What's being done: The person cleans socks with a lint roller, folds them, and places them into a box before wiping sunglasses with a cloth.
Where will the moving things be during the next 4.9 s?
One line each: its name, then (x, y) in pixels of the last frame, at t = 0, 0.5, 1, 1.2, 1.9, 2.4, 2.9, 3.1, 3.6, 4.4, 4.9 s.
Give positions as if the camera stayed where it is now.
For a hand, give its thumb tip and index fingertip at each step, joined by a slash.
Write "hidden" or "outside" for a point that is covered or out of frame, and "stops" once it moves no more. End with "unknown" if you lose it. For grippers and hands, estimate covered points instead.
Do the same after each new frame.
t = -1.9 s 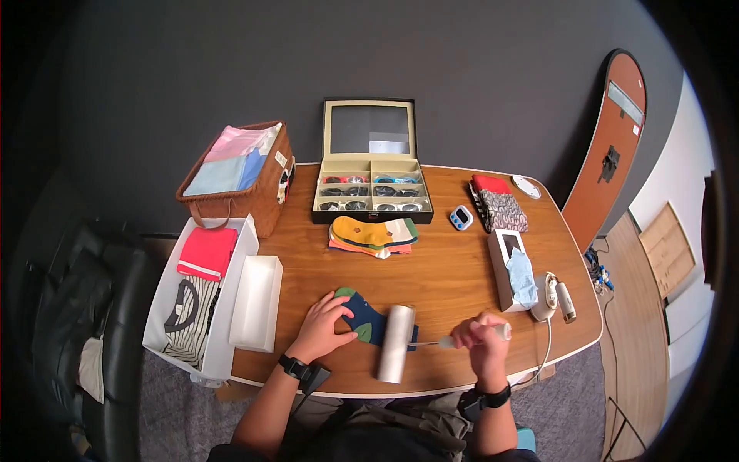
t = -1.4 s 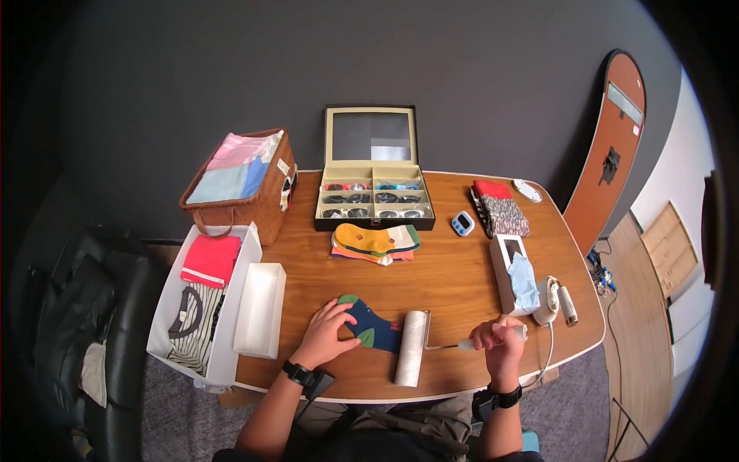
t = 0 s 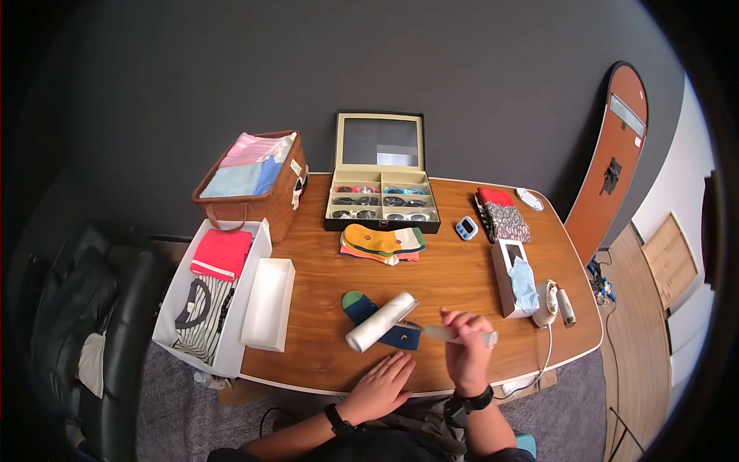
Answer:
white lint roller: (382, 321) (348, 309) (344, 302) (370, 326) (337, 297) (344, 303) (363, 312) (344, 297) (341, 295) (359, 314) (349, 302)
navy sock with green toe and heel: (389, 334) (372, 319) (369, 318) (361, 312) (364, 314) (368, 318) (378, 322) (367, 312) (363, 312) (372, 329) (362, 325)
left hand: (412, 395)/(413, 366) (409, 377)/(402, 347) (409, 378)/(401, 344) (413, 378)/(401, 344) (412, 378)/(402, 346) (410, 379)/(402, 345) (412, 378)/(403, 343) (410, 378)/(402, 344) (409, 383)/(401, 346) (405, 369)/(373, 343) (403, 369)/(374, 343)
right hand: (463, 330)/(466, 340) (397, 329)/(401, 342) (392, 324)/(396, 338) (415, 329)/(421, 342) (383, 306)/(389, 318) (389, 306)/(398, 321) (405, 308)/(412, 322) (396, 305)/(402, 320) (388, 306)/(394, 318) (408, 325)/(414, 339) (393, 316)/(400, 331)

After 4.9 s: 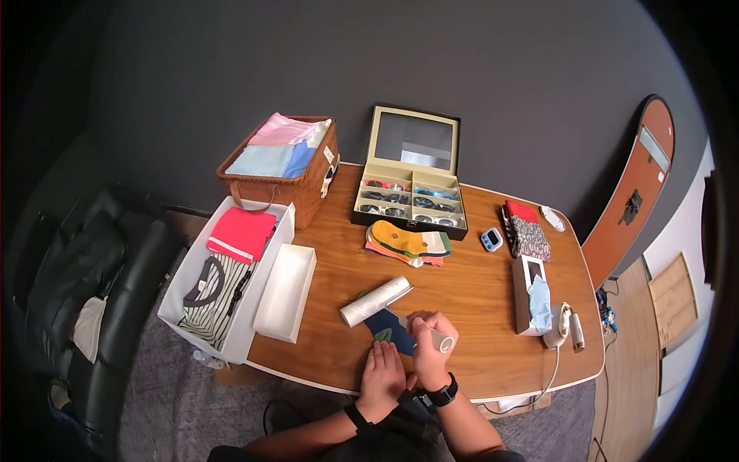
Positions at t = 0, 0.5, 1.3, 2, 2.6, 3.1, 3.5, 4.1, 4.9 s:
white lint roller: (376, 301) (384, 309) (386, 313) (408, 327) (435, 337) (460, 347) (486, 359) (480, 357) (403, 338)
navy sock with green toe and heel: (388, 327) (394, 329) (395, 331) (388, 324) (398, 328) (402, 331) (409, 335) (403, 339) (386, 334)
left hand: (415, 374)/(390, 345) (414, 373)/(390, 344) (413, 374)/(396, 348) (377, 324)/(372, 313) (387, 333)/(372, 308) (392, 337)/(391, 316) (402, 349)/(411, 338) (388, 347)/(390, 333) (371, 351)/(376, 329)
right hand: (420, 322)/(425, 337) (415, 316)/(420, 332) (429, 331)/(435, 344) (488, 331)/(491, 342) (511, 333)/(515, 343) (539, 343)/(540, 353) (563, 360)/(562, 369) (562, 357)/(560, 367) (497, 346)/(497, 335)

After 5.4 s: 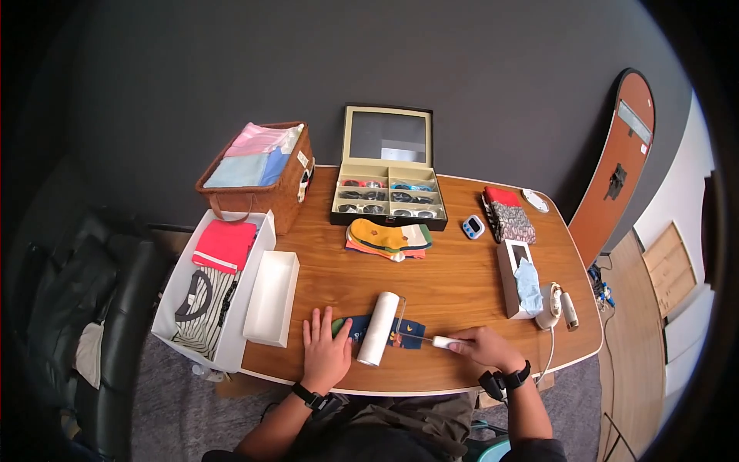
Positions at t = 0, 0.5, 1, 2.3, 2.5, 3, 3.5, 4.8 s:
white lint roller: (379, 328) (388, 332) (397, 332) (398, 330) (392, 327) (403, 327) (401, 328) (408, 332)
navy sock with green toe and heel: (365, 328) (370, 326) (376, 328) (372, 326) (371, 326) (379, 325) stops
right hand: (452, 348)/(452, 340) (458, 350)/(458, 344) (464, 349)/(465, 346) (468, 345)/(472, 341) (462, 343)/(467, 339) (472, 343)/(470, 339) (472, 342)/(467, 335) (476, 348)/(480, 347)

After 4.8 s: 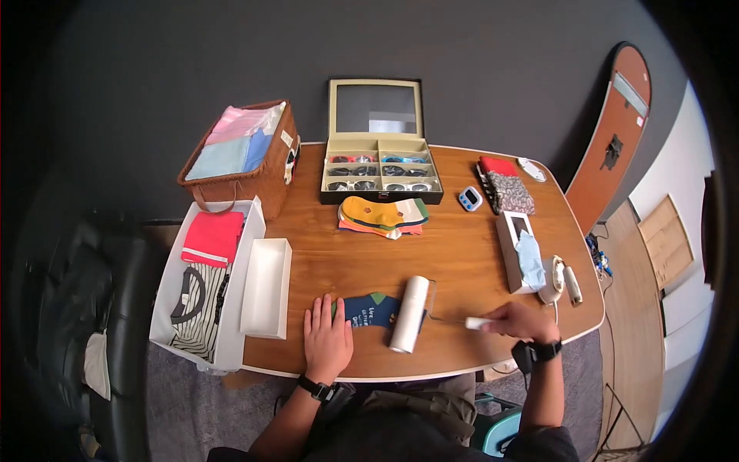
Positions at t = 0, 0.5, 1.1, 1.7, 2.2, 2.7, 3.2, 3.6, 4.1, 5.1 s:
white lint roller: (410, 314) (413, 319) (390, 311) (373, 307) (365, 302) (395, 304) (371, 317) (376, 321) (377, 320) (360, 304)
navy sock with green toe and heel: (378, 310) (375, 310) (371, 310) (387, 318) (374, 319) (369, 315) (378, 332) (382, 334) (368, 310) (375, 325)
right hand: (480, 328)/(485, 327) (481, 336)/(482, 335) (463, 336)/(467, 334) (450, 331)/(453, 325) (443, 320)/(445, 311) (469, 339)/(468, 327) (433, 370)/(429, 353) (434, 364)/(430, 349) (436, 362)/(433, 347) (420, 348)/(417, 334)

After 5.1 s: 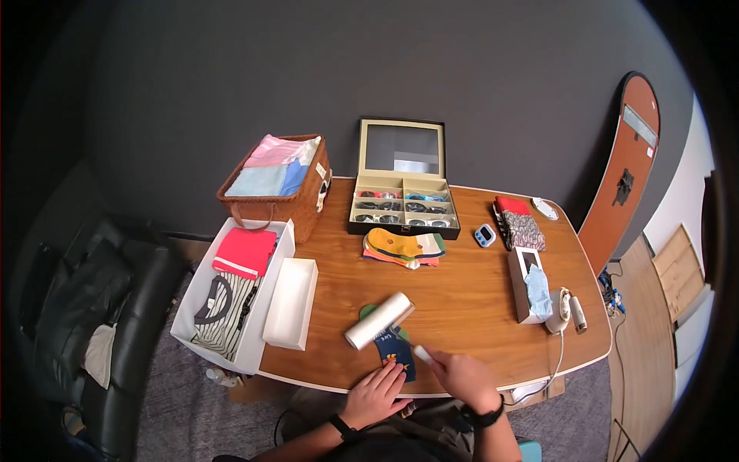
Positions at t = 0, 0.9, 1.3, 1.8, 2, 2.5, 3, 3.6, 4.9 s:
white lint roller: (379, 320) (370, 314) (379, 322) (399, 338) (397, 334) (393, 337) (386, 332) (415, 358) (483, 265)
left hand: (410, 398)/(402, 376) (410, 398)/(402, 375) (410, 398)/(402, 375) (396, 390)/(388, 364) (372, 327)/(368, 302) (361, 342)/(351, 347) (353, 336)/(351, 341) (355, 337)/(349, 345) (356, 344)/(343, 335)
right hand: (430, 362)/(428, 351) (420, 358)/(418, 344) (428, 365)/(426, 352) (452, 385)/(449, 370) (447, 383)/(445, 369) (451, 378)/(449, 365) (446, 379)/(445, 366) (473, 397)/(471, 383) (495, 315)/(500, 311)

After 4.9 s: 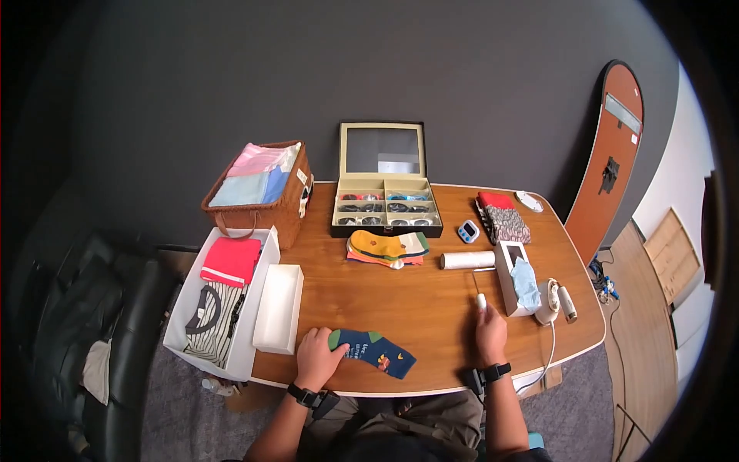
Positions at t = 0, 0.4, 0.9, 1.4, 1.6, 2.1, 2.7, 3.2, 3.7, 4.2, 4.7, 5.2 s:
navy sock with green toe and heel: (373, 349) (373, 349) (383, 328) (389, 331) (389, 319) (391, 243) (384, 243) (380, 257) (399, 358) (400, 358) (406, 357) (407, 357)
stack of colorful socks: (387, 248) (387, 248) (387, 248) (387, 248) (387, 248) (387, 248) (383, 255) (380, 271) (398, 376) (397, 376) (405, 376) (405, 377)
small white rectangular box: (278, 308) (278, 308) (278, 308) (278, 308) (278, 308) (278, 308) (278, 308) (278, 308) (278, 308) (311, 298) (389, 300) (389, 300)
left hand: (344, 345)/(331, 337) (339, 341)/(332, 335) (339, 326)/(344, 322) (356, 330)/(344, 324) (362, 313)/(354, 300) (361, 240)/(356, 223) (362, 238)/(352, 241) (361, 253)/(345, 259) (373, 355)/(354, 356) (320, 321)/(321, 320) (363, 322)/(359, 317) (382, 352)/(351, 355)
right hand: (482, 310)/(487, 305) (447, 332)/(454, 326) (430, 332)/(423, 324) (421, 332)/(433, 329) (415, 318)/(424, 312) (419, 241)/(425, 229) (407, 243)/(411, 236) (399, 260)/(415, 250) (425, 358)/(443, 342) (427, 359)/(444, 342) (434, 354)/(451, 338) (434, 347)/(455, 342)

